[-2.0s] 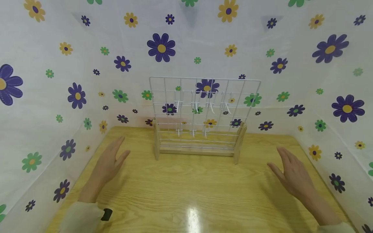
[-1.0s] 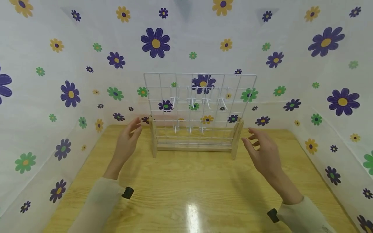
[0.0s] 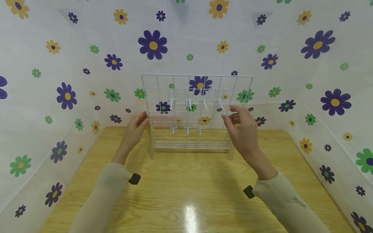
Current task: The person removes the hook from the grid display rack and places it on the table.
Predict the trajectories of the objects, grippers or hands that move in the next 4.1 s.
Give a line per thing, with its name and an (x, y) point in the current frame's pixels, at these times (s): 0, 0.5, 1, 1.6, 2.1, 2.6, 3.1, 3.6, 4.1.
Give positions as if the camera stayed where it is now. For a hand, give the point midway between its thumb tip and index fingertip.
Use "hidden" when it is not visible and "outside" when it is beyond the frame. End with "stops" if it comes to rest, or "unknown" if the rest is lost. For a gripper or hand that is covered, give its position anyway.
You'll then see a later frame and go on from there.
white wire hook: (220, 102) (220, 102) (220, 102) (220, 102) (221, 100) (226, 99) (252, 104) (268, 113) (279, 127)
right hand: (226, 112) (223, 109) (220, 108) (221, 108) (224, 106) (231, 107) (259, 113) (277, 120) (287, 133)

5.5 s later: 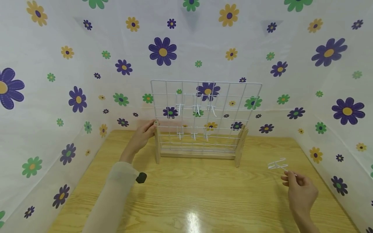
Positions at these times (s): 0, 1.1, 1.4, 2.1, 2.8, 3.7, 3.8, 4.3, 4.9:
white wire hook: (280, 166) (271, 177) (271, 177) (270, 178) (270, 180) (271, 181) (271, 181) (271, 182) (278, 182)
right hand: (286, 169) (277, 177) (277, 179) (277, 188) (276, 195) (275, 198) (276, 198) (276, 193) (268, 168)

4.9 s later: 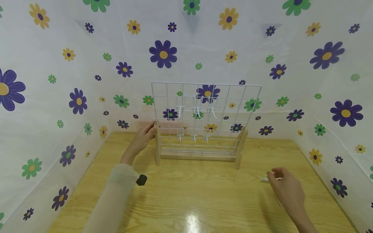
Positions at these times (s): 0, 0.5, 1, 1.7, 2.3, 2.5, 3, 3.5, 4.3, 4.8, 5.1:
white wire hook: (213, 111) (213, 111) (213, 111) (213, 111) (212, 111) (213, 111) (212, 109) (215, 104) (235, 110) (251, 120) (261, 127)
right hand: (268, 169) (256, 150) (239, 134) (220, 121) (213, 117) (213, 117) (216, 114) (221, 111) (245, 118) (261, 128) (271, 135)

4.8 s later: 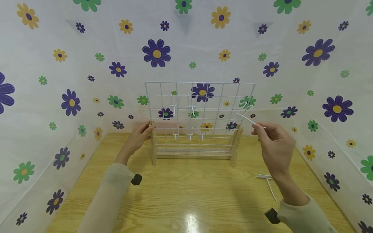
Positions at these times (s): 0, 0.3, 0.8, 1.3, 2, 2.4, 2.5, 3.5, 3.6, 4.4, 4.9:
white wire hook: (245, 118) (255, 124) (261, 132) (263, 139) (259, 150) (255, 159) (254, 160) (245, 174) (244, 175) (242, 176) (241, 177)
right hand: (254, 126) (264, 132) (272, 139) (272, 146) (267, 157) (261, 164) (260, 165) (249, 176) (248, 177) (246, 179) (247, 182)

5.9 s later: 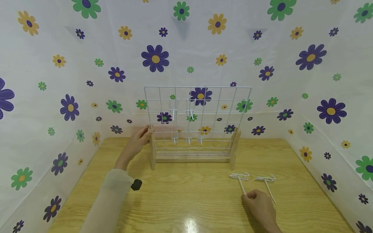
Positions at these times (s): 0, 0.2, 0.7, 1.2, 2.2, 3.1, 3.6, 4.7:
right hand: (243, 195) (243, 196) (243, 197) (243, 197) (235, 168) (220, 138) (207, 127) (191, 117)

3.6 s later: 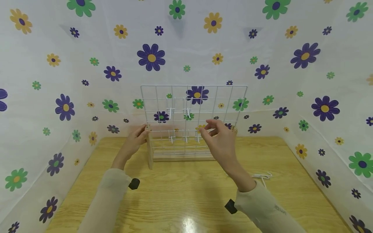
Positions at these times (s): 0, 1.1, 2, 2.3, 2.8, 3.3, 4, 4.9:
white wire hook: (188, 111) (188, 112) (191, 108) (194, 107) (195, 108) (202, 114) (216, 125) (229, 146)
right hand: (203, 126) (188, 115) (194, 111) (196, 109) (202, 112) (210, 118) (224, 130) (237, 152)

